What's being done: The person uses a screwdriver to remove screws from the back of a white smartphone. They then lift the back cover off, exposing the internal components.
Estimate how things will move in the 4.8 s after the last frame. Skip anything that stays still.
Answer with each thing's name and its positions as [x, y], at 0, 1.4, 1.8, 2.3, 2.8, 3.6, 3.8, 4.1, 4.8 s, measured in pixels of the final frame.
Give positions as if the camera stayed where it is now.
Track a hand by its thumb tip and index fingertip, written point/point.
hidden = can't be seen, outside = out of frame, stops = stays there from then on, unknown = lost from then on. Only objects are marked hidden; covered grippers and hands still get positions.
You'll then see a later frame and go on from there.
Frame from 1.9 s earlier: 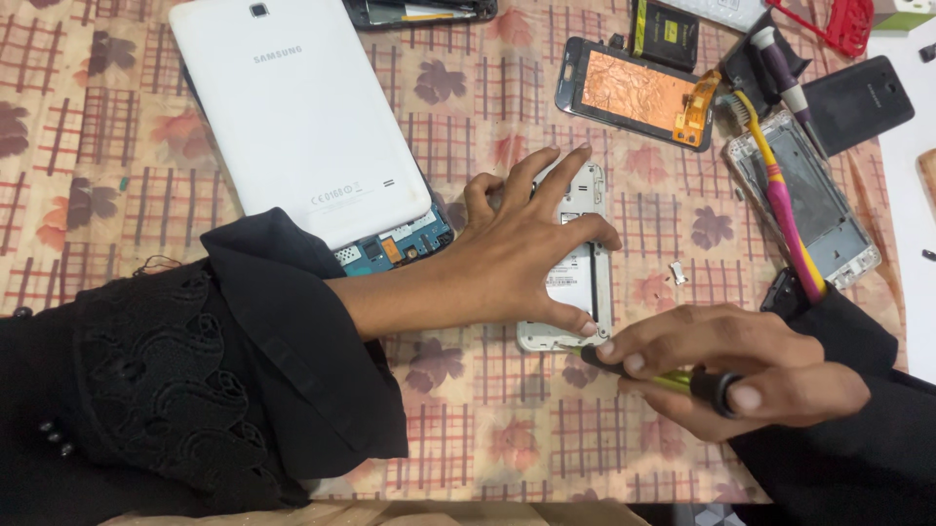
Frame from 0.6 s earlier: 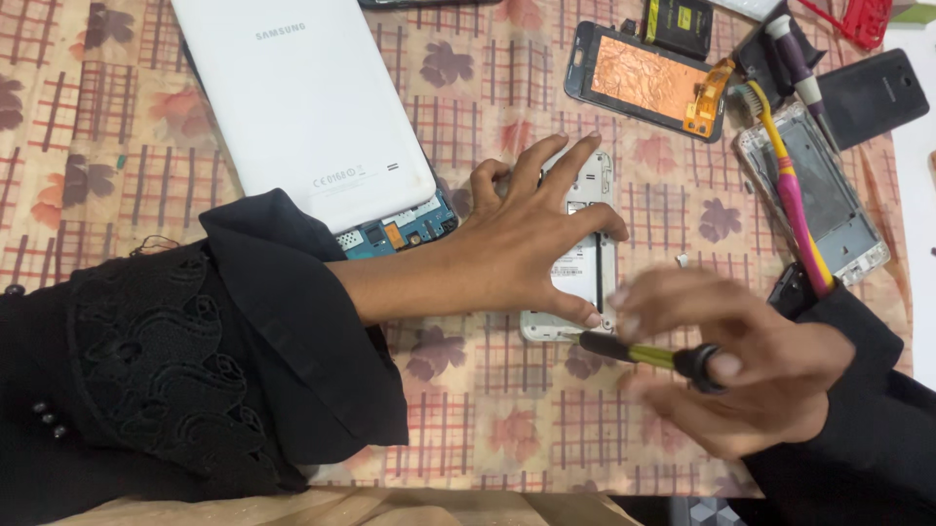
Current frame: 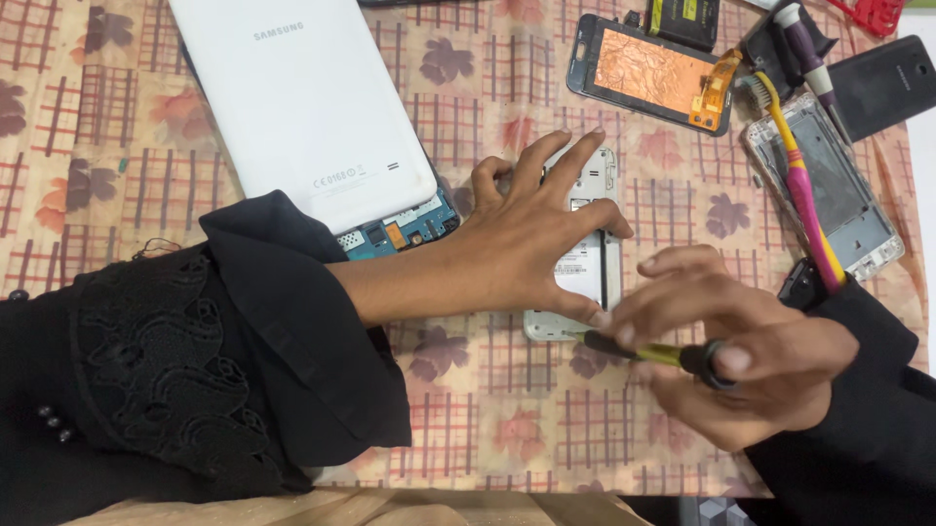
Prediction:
black and yellow-green screwdriver: [654, 354] [658, 347] [661, 356] [683, 359] [661, 342] [641, 347] [615, 339] stops
right hand: [630, 365]/[700, 332] [620, 366]/[732, 323] [628, 372]/[733, 337] [649, 380]/[793, 358] [664, 386]/[694, 338] [626, 354]/[719, 318] [590, 377]/[675, 345] [597, 380]/[655, 350] [591, 378]/[653, 340]

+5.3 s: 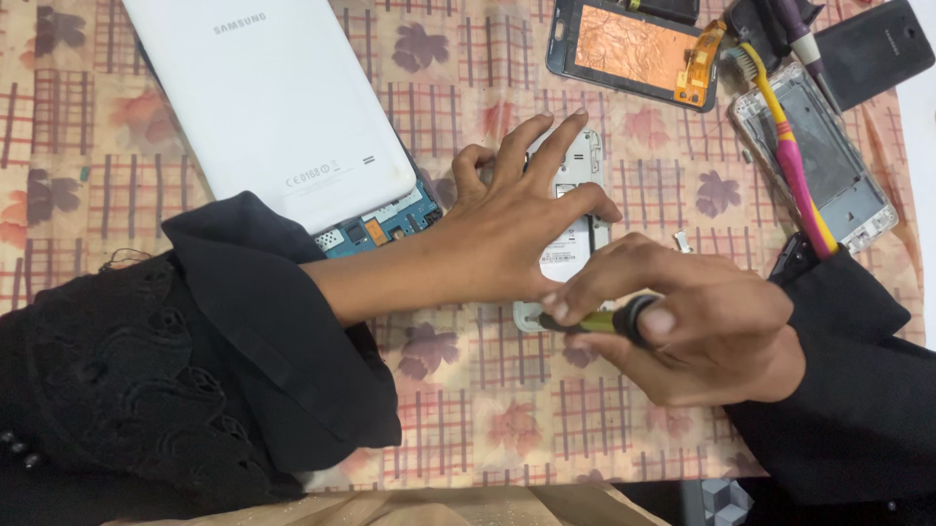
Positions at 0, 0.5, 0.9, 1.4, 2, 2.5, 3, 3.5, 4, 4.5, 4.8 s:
black and yellow-green screwdriver: [594, 321] [615, 308] [613, 322] [610, 347] [615, 339] [615, 328] [720, 345] [775, 169] [764, 168] [791, 163] [832, 151]
left hand: [579, 316]/[610, 220] [560, 321]/[617, 216] [564, 325]/[623, 216] [566, 326]/[623, 214] [560, 320]/[616, 215] [556, 323]/[620, 216] [557, 328]/[620, 220] stops
right hand: [582, 358]/[617, 316] [589, 338]/[670, 277] [593, 347]/[650, 293] [612, 377]/[611, 352] [588, 369]/[662, 343] [614, 345]/[655, 309] [661, 378]/[842, 322] [740, 202]/[847, 106] [689, 223]/[720, 189] [689, 226]/[741, 183] [703, 210]/[769, 165]

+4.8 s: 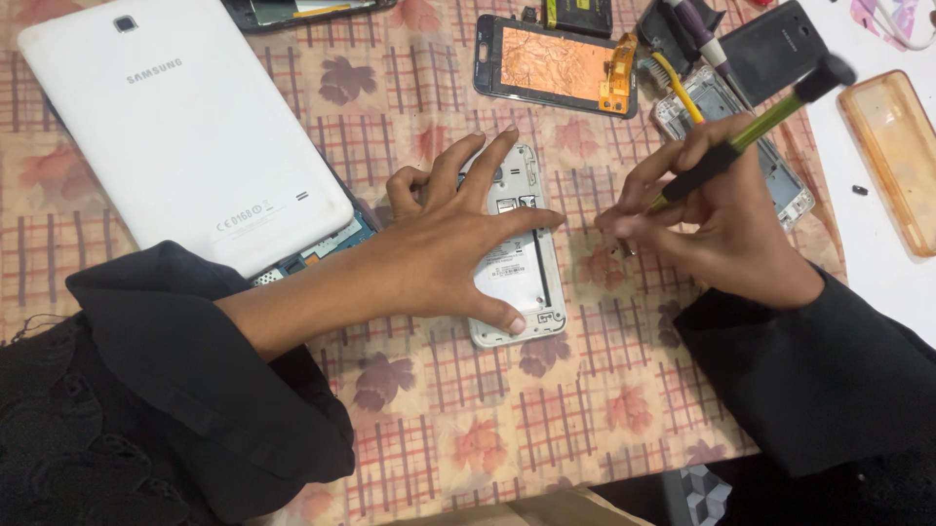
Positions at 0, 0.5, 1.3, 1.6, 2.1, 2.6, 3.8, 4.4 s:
black and yellow-green screwdriver: [736, 146] [674, 244] [662, 285] [657, 279] [671, 297] [663, 327] [596, 330] [580, 339]
right hand: [633, 211]/[683, 164] [632, 285]/[613, 270] [635, 310]/[783, 269] [621, 310]/[749, 257] [669, 329]/[794, 281] [691, 354]/[628, 331] [575, 364]/[664, 293] [582, 383]/[651, 322]

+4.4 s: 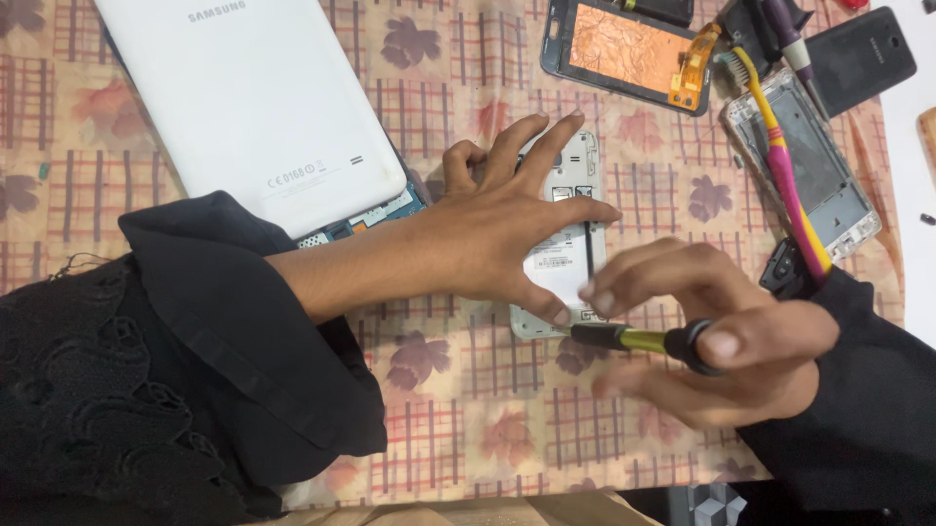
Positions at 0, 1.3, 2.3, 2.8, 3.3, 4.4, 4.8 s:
black and yellow-green screwdriver: [636, 339] [685, 322] [709, 291] [685, 327] [687, 324] [712, 186] [752, 177]
left hand: [552, 333]/[614, 220] [550, 329]/[608, 222] [552, 333]/[617, 222] [554, 329]/[618, 218] [548, 332]/[614, 221] [550, 329]/[608, 244] [547, 332]/[608, 246]
right hand: [627, 385]/[727, 329] [673, 379]/[759, 320] [688, 300]/[748, 202] [657, 351]/[767, 327] [638, 331]/[736, 299] [675, 227]/[730, 147] [680, 243]/[706, 208]

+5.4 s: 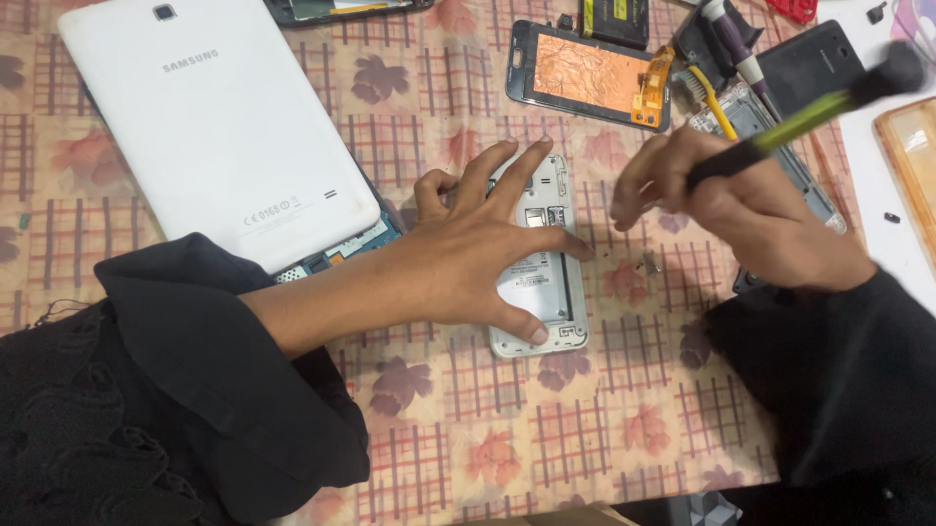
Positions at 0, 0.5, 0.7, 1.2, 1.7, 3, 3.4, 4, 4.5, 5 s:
black and yellow-green screwdriver: [775, 137] [650, 292] [658, 301] [636, 331] [618, 369] [609, 372] [625, 362] [646, 370] [723, 276] [674, 241]
white smartphone with open back: [535, 259] [534, 260] [536, 261] [533, 261] [535, 261] [534, 262] [534, 260] [536, 261] [540, 271] [537, 300]
left hand: [532, 349]/[583, 261] [532, 345]/[585, 258] [535, 347]/[587, 260] [539, 351]/[587, 261] [538, 348]/[586, 259] [535, 347]/[583, 259] [535, 350]/[585, 258] [534, 348]/[585, 260] [534, 344]/[554, 166] [544, 320]/[556, 190]
right hand: [691, 199]/[666, 214] [590, 338]/[688, 190] [573, 348]/[620, 243] [585, 354]/[693, 270] [601, 409]/[684, 385] [581, 398]/[705, 374] [600, 387]/[697, 342] [605, 397]/[700, 370] [656, 291]/[832, 287] [624, 250]/[782, 239]

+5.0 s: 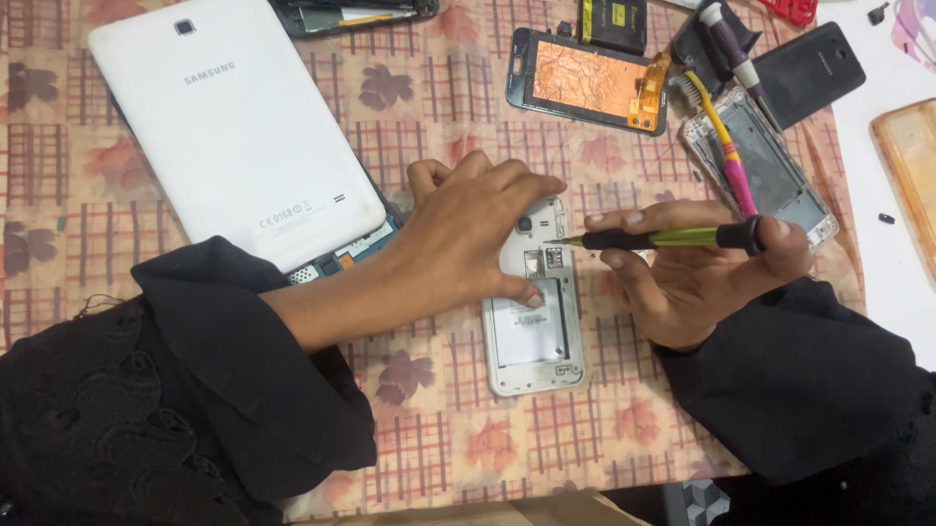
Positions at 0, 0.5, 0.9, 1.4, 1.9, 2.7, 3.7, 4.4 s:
black and yellow-green screwdriver: [665, 238] [672, 229] [669, 227] [664, 249] [591, 297] [530, 326] [545, 336] [548, 326]
white smartphone with open back: [529, 295] [526, 304] [528, 304] [528, 313] [525, 316] [524, 327] stops
left hand: [536, 315]/[550, 186] [524, 298]/[551, 207] [516, 306]/[521, 207] [495, 272]/[519, 218] [498, 279]/[508, 222] [492, 281]/[502, 230] stops
right hand: [618, 246]/[770, 236] [624, 230]/[770, 226] [620, 230]/[759, 221] [622, 250]/[762, 244] [569, 302]/[662, 280] [530, 337]/[547, 325] [532, 376]/[583, 349] [529, 347]/[593, 328]

